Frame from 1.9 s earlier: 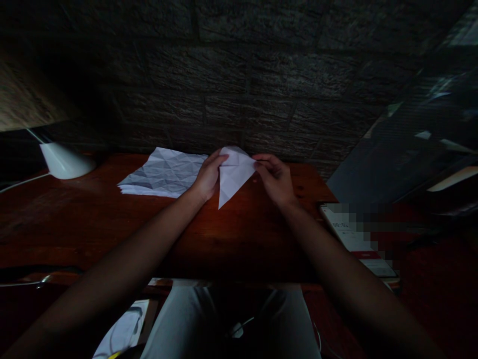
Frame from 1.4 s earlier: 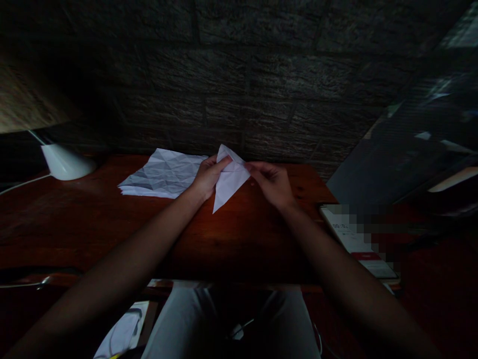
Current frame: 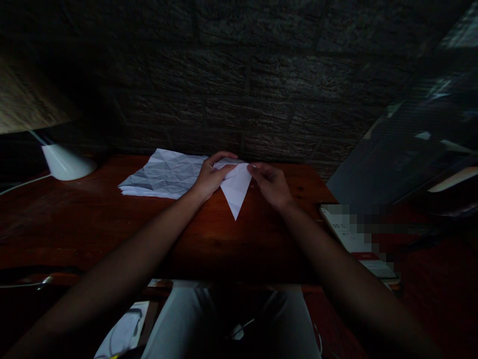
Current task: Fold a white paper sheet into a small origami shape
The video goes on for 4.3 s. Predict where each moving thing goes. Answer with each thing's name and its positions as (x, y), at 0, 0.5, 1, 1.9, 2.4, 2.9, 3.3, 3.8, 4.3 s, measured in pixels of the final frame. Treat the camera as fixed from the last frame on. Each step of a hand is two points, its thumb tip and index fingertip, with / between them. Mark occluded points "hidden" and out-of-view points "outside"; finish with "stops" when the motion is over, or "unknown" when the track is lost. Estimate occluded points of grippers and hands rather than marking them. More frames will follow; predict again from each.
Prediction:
left hand: (238, 164)/(236, 158) (240, 165)/(237, 158) (243, 168)/(240, 158) stops

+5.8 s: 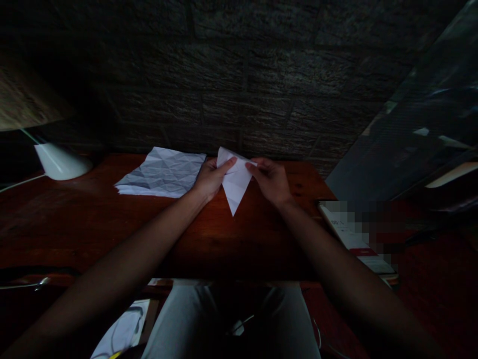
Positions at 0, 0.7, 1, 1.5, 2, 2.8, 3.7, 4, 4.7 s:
left hand: (239, 157)/(235, 162) (244, 167)/(240, 164) (244, 164)/(239, 162) (246, 167)/(241, 164) (245, 166)/(241, 164) (245, 165)/(241, 165) (244, 165)/(240, 162) (241, 160)/(237, 161) (237, 159)/(233, 163)
right hand: (244, 162)/(245, 163) (246, 163)/(246, 163) (246, 162)/(246, 162) (245, 162)/(246, 163) (245, 161)/(246, 166) (245, 162)/(246, 166) (244, 162)/(245, 167) (244, 163)/(244, 167) (246, 157)/(244, 175)

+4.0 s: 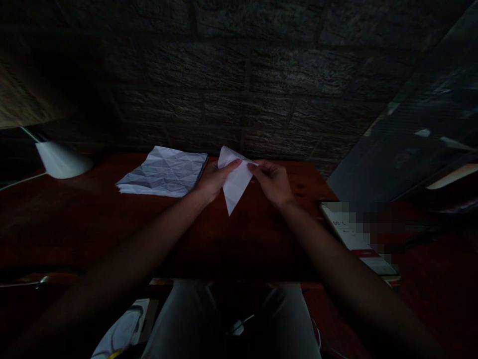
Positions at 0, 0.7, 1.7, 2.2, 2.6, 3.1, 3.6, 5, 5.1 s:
left hand: (243, 160)/(238, 161) (239, 159)/(234, 162) (236, 156)/(234, 161) (241, 163)/(236, 166) (230, 156)/(232, 160) (242, 156)/(240, 151) (240, 155)/(235, 155) (237, 161)/(237, 162) (238, 165)/(237, 159)
right hand: (246, 163)/(245, 167) (248, 156)/(245, 175) (247, 158)/(249, 174) (247, 159)/(246, 174) (247, 157)/(252, 175) (249, 159)/(249, 172) (243, 165)/(241, 172) (240, 171)/(237, 176) (241, 169)/(239, 173)

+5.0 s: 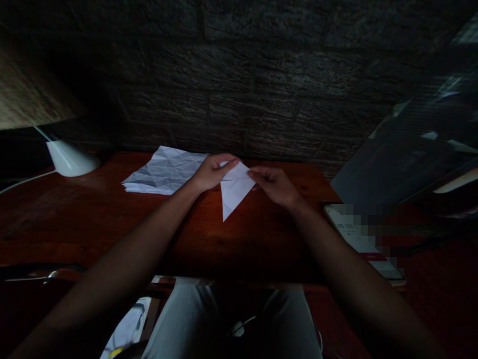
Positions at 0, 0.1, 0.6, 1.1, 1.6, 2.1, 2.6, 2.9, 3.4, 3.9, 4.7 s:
folded white paper sheet: (235, 184) (237, 184) (239, 180) (240, 173) (236, 171) (235, 169) (237, 169) (244, 186) (255, 194) stops
left hand: (242, 162)/(241, 163) (242, 166)/(241, 160) (245, 165)/(241, 166) (250, 165)/(244, 163) (248, 167)/(242, 164) (244, 160)/(240, 168) (244, 160)/(240, 167) (241, 167)/(235, 147) (250, 179)/(250, 178) (254, 182)/(249, 186) (252, 176)/(252, 177)
right hand: (244, 171)/(241, 177) (246, 170)/(242, 174) (246, 171)/(248, 172) (251, 165)/(249, 168) (248, 166)/(248, 171) (249, 166)/(247, 169) (252, 164)/(250, 170) (253, 170)/(250, 170) (250, 176)/(249, 171) (249, 170)/(249, 179) (250, 175)/(251, 169)

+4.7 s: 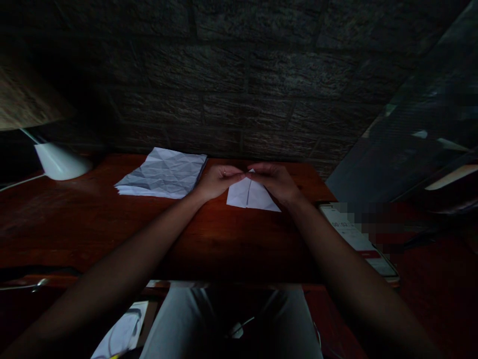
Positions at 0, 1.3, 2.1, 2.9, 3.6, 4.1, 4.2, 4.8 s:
left hand: (247, 176)/(247, 177) (250, 176)/(251, 179) (252, 174)/(246, 179) (243, 166)/(240, 168) (238, 157)/(238, 174) (249, 175)/(245, 177) (248, 173)/(246, 177) (246, 166)/(243, 178)
right hand: (245, 175)/(246, 169) (247, 166)/(248, 171) (252, 159)/(256, 172) (246, 167)/(246, 172) (246, 165)/(245, 170) (243, 168)/(242, 172) (245, 167)/(244, 171) (247, 166)/(246, 170)

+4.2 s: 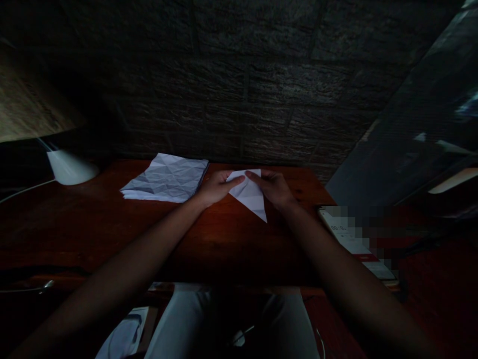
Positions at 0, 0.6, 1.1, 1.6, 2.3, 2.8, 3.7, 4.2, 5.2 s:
left hand: (248, 178)/(246, 182) (245, 172)/(243, 183) (242, 173)/(239, 182) (247, 180)/(245, 189) (247, 175)/(244, 187) (245, 175)/(243, 183) (250, 189)/(245, 186) (248, 193)/(246, 187) (249, 185)/(244, 185)
right hand: (245, 173)/(244, 176) (246, 171)/(246, 175) (245, 174)/(245, 177) (246, 173)/(247, 176) (253, 168)/(252, 172) (247, 175)/(249, 178) (244, 177)/(246, 183) (246, 174)/(248, 184) (243, 178)/(245, 180)

